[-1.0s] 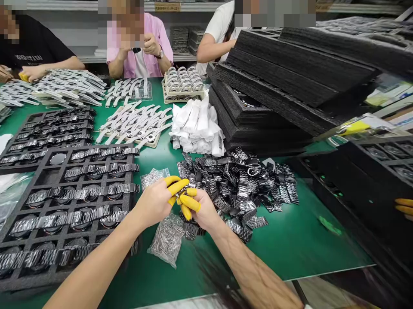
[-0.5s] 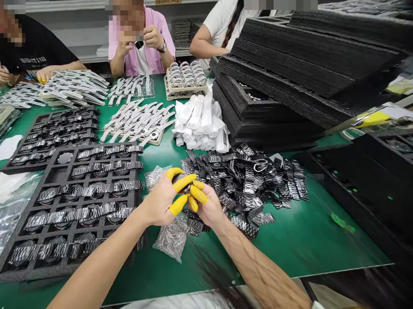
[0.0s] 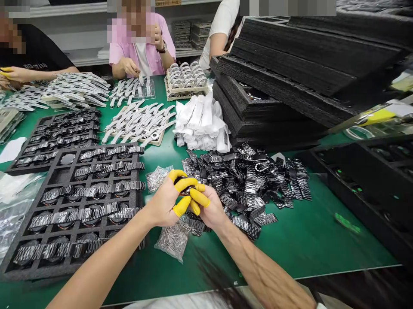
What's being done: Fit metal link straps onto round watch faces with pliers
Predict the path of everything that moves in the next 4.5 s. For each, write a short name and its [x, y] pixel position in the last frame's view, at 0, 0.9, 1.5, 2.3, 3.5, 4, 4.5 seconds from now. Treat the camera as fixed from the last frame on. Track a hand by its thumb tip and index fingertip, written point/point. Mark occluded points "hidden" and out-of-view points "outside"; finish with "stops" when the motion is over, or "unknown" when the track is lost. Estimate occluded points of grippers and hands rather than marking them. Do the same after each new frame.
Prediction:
black watch with metal link strap: [183, 188] [142, 169] [168, 177] [138, 167] [158, 177] [153, 177] [172, 183]
left hand: [189, 196]/[198, 183] [153, 161]/[145, 159] [179, 177]/[170, 174] [135, 150]/[142, 164] [174, 178]/[164, 180] [170, 180]/[163, 178] [171, 193]/[175, 174]
right hand: [189, 189]/[192, 200] [175, 198]/[173, 198] [183, 193]/[181, 180] [156, 221]/[159, 196] unknown

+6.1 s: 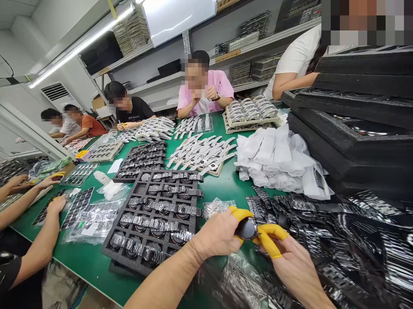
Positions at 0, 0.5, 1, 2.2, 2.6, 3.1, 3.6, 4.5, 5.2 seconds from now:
black watch with metal link strap: [247, 229] [245, 227] [243, 225] [245, 228] [244, 227] [239, 219] [238, 214] [248, 225] [249, 226]
left hand: [240, 237]/[251, 217] [240, 236]/[250, 215] [238, 234]/[248, 214] [248, 239]/[256, 218] [255, 247]/[248, 210] [258, 240]/[251, 214] [247, 220]/[248, 210] [228, 225]/[261, 219] [256, 232]/[265, 225]
right hand: [256, 235]/[258, 235] [255, 236]/[256, 237] [256, 239]/[255, 237] [260, 221]/[257, 234] [263, 227]/[250, 222] [254, 229]/[250, 226] [290, 225]/[272, 225] [257, 233]/[254, 243] [259, 228]/[259, 238]

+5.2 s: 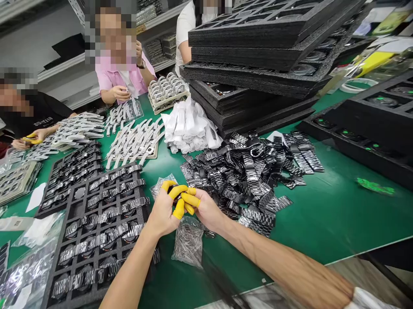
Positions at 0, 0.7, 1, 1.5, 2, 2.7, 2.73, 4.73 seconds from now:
black watch with metal link strap: [176, 197] [178, 197] [179, 199] [179, 201] [179, 202] [174, 195] [177, 197] [79, 212]
left hand: [182, 198]/[187, 189] [183, 200]/[188, 190] [182, 199]/[189, 191] [183, 205]/[189, 194] [184, 199]/[189, 191] [178, 193]/[176, 181] [181, 196]/[180, 183] [177, 200]/[179, 188]
right hand: [179, 196]/[184, 202] [180, 195]/[184, 201] [181, 195]/[184, 202] [180, 197]/[181, 200] [181, 196]/[183, 202] [185, 187]/[187, 179] [186, 187]/[187, 178] [216, 166]/[214, 169]

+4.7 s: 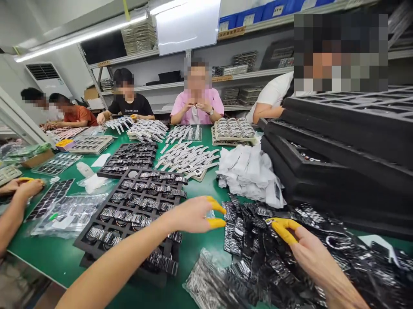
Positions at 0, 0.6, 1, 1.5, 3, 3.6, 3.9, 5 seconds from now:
black metal link strap: [271, 223] [239, 236] [198, 217] [204, 232] [227, 218] [224, 227] [226, 227] [238, 235]
left hand: [226, 226]/[228, 217] [232, 220]/[230, 218] [208, 187]/[205, 192] [227, 202]/[219, 206] [230, 222]/[229, 217] [239, 222]/[232, 233] [235, 219]/[232, 232] [139, 171]/[138, 166]
right hand: [277, 222]/[271, 224] [242, 224]/[227, 230] [217, 267]/[210, 261] unknown

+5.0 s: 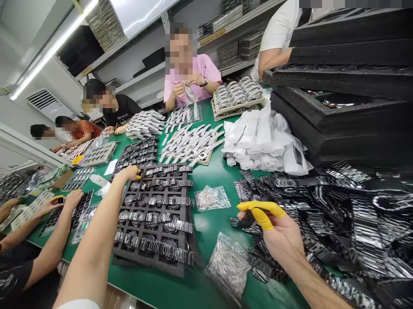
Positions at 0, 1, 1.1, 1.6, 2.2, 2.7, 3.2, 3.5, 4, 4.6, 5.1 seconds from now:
round black watch face: [136, 175] [174, 147] [200, 159] [242, 200] [240, 199] [245, 200] [245, 201] [243, 200] [213, 179] [204, 177] [206, 178]
black metal link strap: [248, 220] [243, 225] [244, 225] [248, 217] [247, 215] [253, 215] [255, 215] [253, 215] [224, 205] [211, 190] [214, 191]
left hand: [144, 171]/[142, 167] [175, 145]/[176, 143] [204, 158]/[203, 156] [235, 205]/[257, 196] [233, 201]/[255, 195] [233, 202]/[257, 197] [248, 209]/[262, 201] [249, 209]/[260, 197] [224, 180]/[217, 173] [214, 174]/[210, 178] [216, 175]/[214, 180]
right hand: [250, 208]/[245, 206] [239, 212]/[238, 216] [241, 210]/[239, 216] [242, 207]/[242, 218] [246, 207]/[243, 217] [252, 204]/[249, 215] [254, 201]/[253, 215] [256, 200]/[253, 211] [234, 207]/[234, 209] [233, 248]/[229, 243] [237, 245]/[239, 252]

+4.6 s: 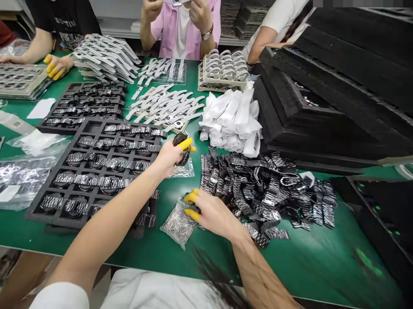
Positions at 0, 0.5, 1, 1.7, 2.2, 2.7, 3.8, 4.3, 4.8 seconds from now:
round black watch face: [181, 142] [185, 144] [205, 166] [206, 172] [205, 167] [211, 173] [216, 177] [214, 177] [211, 179]
black metal link strap: [184, 158] [187, 160] [218, 168] [221, 174] [215, 180] [210, 186] [217, 191] [216, 188] [206, 195]
left hand: [192, 142]/[187, 146] [193, 143]/[191, 148] [216, 176]/[217, 164] [215, 184]/[218, 175] [214, 172]/[217, 168] [201, 175]/[224, 171] [216, 183]/[227, 179] [214, 182]/[225, 175] [215, 179]/[224, 174]
right hand: [189, 209]/[187, 205] [191, 205]/[192, 211] [223, 177]/[226, 172] [226, 177]/[229, 178] [235, 175]/[227, 175] [215, 181]/[207, 187] [220, 179]/[214, 181] [217, 178]/[215, 183] [225, 185]/[222, 190]

